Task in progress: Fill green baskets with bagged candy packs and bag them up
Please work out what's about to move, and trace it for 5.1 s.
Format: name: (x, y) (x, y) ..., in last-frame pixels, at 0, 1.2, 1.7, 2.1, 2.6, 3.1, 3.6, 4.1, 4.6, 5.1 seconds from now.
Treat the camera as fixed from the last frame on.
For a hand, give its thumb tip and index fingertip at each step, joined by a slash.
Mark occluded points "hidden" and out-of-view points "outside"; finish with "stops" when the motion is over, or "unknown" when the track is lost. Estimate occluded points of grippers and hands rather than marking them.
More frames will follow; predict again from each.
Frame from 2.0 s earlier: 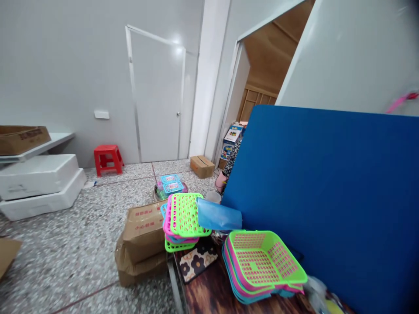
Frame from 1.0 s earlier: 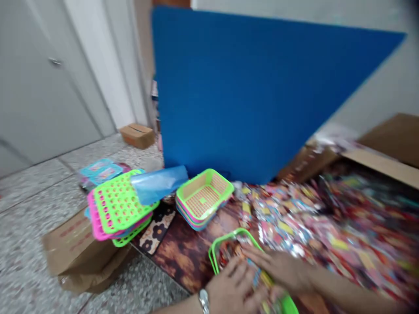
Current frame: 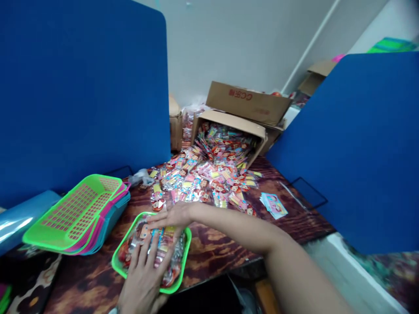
green perforated basket lid: outside outside outside hidden (151, 224) (153, 257) (154, 248) (156, 251) (156, 253) (156, 255)
green basket of candy packs: (152, 253) (152, 253) (152, 253) (152, 253) (155, 259) (157, 266) (155, 263) (156, 264) (157, 265) (155, 267)
left hand: (164, 287)/(175, 247) (176, 286)/(171, 248) unknown
right hand: (171, 236)/(148, 229) (35, 268)/(27, 264) outside outside (178, 226)/(174, 227) (187, 267)/(168, 261) (150, 238)/(139, 225) (148, 237)/(141, 226) (148, 240)/(139, 225) (148, 244)/(139, 225)

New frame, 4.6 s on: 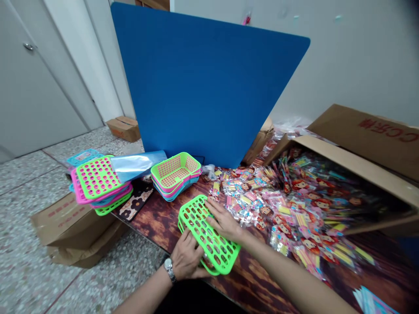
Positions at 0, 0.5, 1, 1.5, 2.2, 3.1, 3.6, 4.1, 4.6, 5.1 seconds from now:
green perforated basket lid: (209, 232) (207, 233) (205, 232) (206, 232) (203, 228) (200, 227) (203, 226) (206, 227) (206, 219) (208, 226)
green basket of candy packs: (206, 240) (205, 240) (204, 239) (205, 239) (203, 235) (201, 234) (203, 234) (206, 234) (206, 226) (206, 232)
left hand: (216, 276)/(210, 243) (213, 270)/(195, 244) (209, 269)/(193, 243) (206, 263)/(202, 231) (197, 247)/(183, 216) (188, 223)/(180, 208) (187, 223)/(179, 206) (186, 222)/(180, 206) (186, 223)/(182, 207) (195, 227)/(208, 215)
right hand: (208, 218)/(204, 203) (206, 221)/(203, 203) (203, 223)/(203, 205) (202, 223)/(203, 204) (202, 222)/(202, 204) (204, 219)/(203, 200) (213, 206)/(210, 203) (212, 206)/(207, 197) (214, 211)/(203, 194) (212, 211)/(203, 194)

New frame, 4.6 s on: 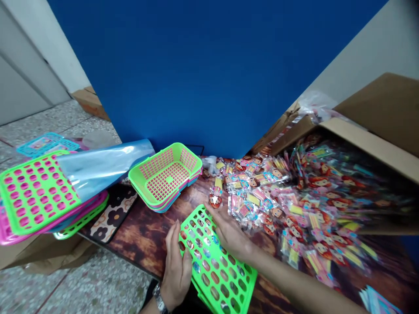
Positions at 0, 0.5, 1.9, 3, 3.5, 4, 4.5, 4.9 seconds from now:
green perforated basket lid: (216, 259) (216, 263) (220, 248) (221, 246) stops
green basket of candy packs: (215, 264) (214, 269) (220, 254) (220, 255) (219, 254) (220, 250) stops
left hand: (184, 247)/(177, 225) (196, 253)/(216, 239) (216, 281)/(227, 246) (204, 271)/(223, 251) (214, 245)/(213, 221) (215, 246)/(213, 208) (214, 242)/(210, 204) (195, 207)/(197, 215)
right hand: (220, 225)/(205, 202) (217, 225)/(205, 202) (242, 220)/(232, 210) (231, 238)/(223, 220) (223, 223)/(214, 207) (224, 210)/(219, 213) (223, 212)/(216, 208) (224, 215)/(216, 212)

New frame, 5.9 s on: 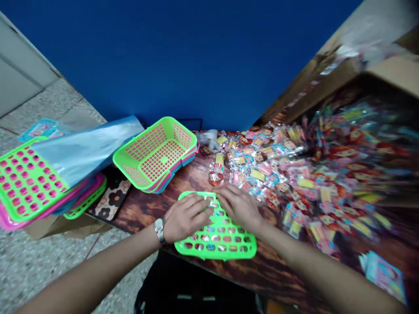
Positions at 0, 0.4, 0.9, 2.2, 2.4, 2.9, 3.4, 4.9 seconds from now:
green perforated basket lid: (215, 226) (216, 228) (214, 228) (214, 224) (213, 219) stops
green basket of candy packs: (215, 231) (216, 235) (213, 235) (214, 231) (213, 225) (213, 226) (214, 220) (215, 223)
left hand: (207, 219)/(215, 210) (210, 271)/(225, 234) (212, 269)/(226, 233) (216, 261)/(226, 231) (219, 267)/(225, 223) (215, 248)/(223, 221) (216, 242)/(224, 215) (192, 213)/(181, 191)
right hand: (219, 195)/(213, 192) (219, 206)/(217, 202) (227, 259)/(216, 240) (225, 260)/(216, 244) (225, 253)/(216, 236) (231, 256)/(221, 223) (225, 250)/(217, 225) (194, 198)/(194, 177)

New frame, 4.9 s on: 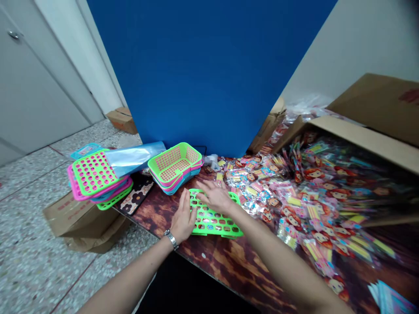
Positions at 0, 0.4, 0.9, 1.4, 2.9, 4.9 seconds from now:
green perforated basket lid: (214, 213) (216, 214) (216, 218) (213, 221) (217, 222) (217, 218)
green basket of candy packs: (214, 218) (216, 220) (216, 224) (212, 227) (215, 225) (214, 221)
stack of bluish clear plastic bags: (134, 159) (134, 159) (134, 159) (134, 159) (133, 156) (152, 153)
left hand: (196, 207)/(190, 190) (195, 205)/(185, 190) (190, 217)/(185, 200) (195, 204)/(196, 190) (139, 169)/(136, 175) (150, 41)/(139, 56)
right hand: (199, 195)/(200, 183) (190, 193)/(194, 190) (192, 194)/(197, 187) (225, 209)/(224, 192) (231, 232)/(234, 213) (177, 150)/(176, 149)

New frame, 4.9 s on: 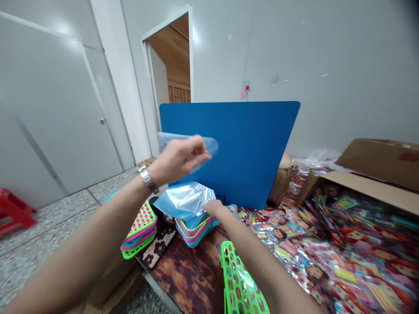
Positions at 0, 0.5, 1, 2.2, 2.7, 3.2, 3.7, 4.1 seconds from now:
single clear plastic bag: (187, 147) (239, 216) (254, 226) (259, 242) (272, 252) (263, 256) (267, 216) (255, 212)
left hand: (207, 157)/(200, 159) (245, 247)/(244, 244) (242, 233)/(243, 236) (246, 235)/(247, 235) (244, 257)/(265, 233) (234, 252)/(252, 237) (239, 208)/(252, 191) (234, 224)/(244, 212)
right hand: (201, 199)/(200, 198) (260, 233)/(251, 218) (269, 245)/(271, 254) (276, 252)/(262, 240) (283, 249)/(278, 237) (285, 255)/(281, 256) (303, 217)/(282, 205) (283, 238)/(269, 229)

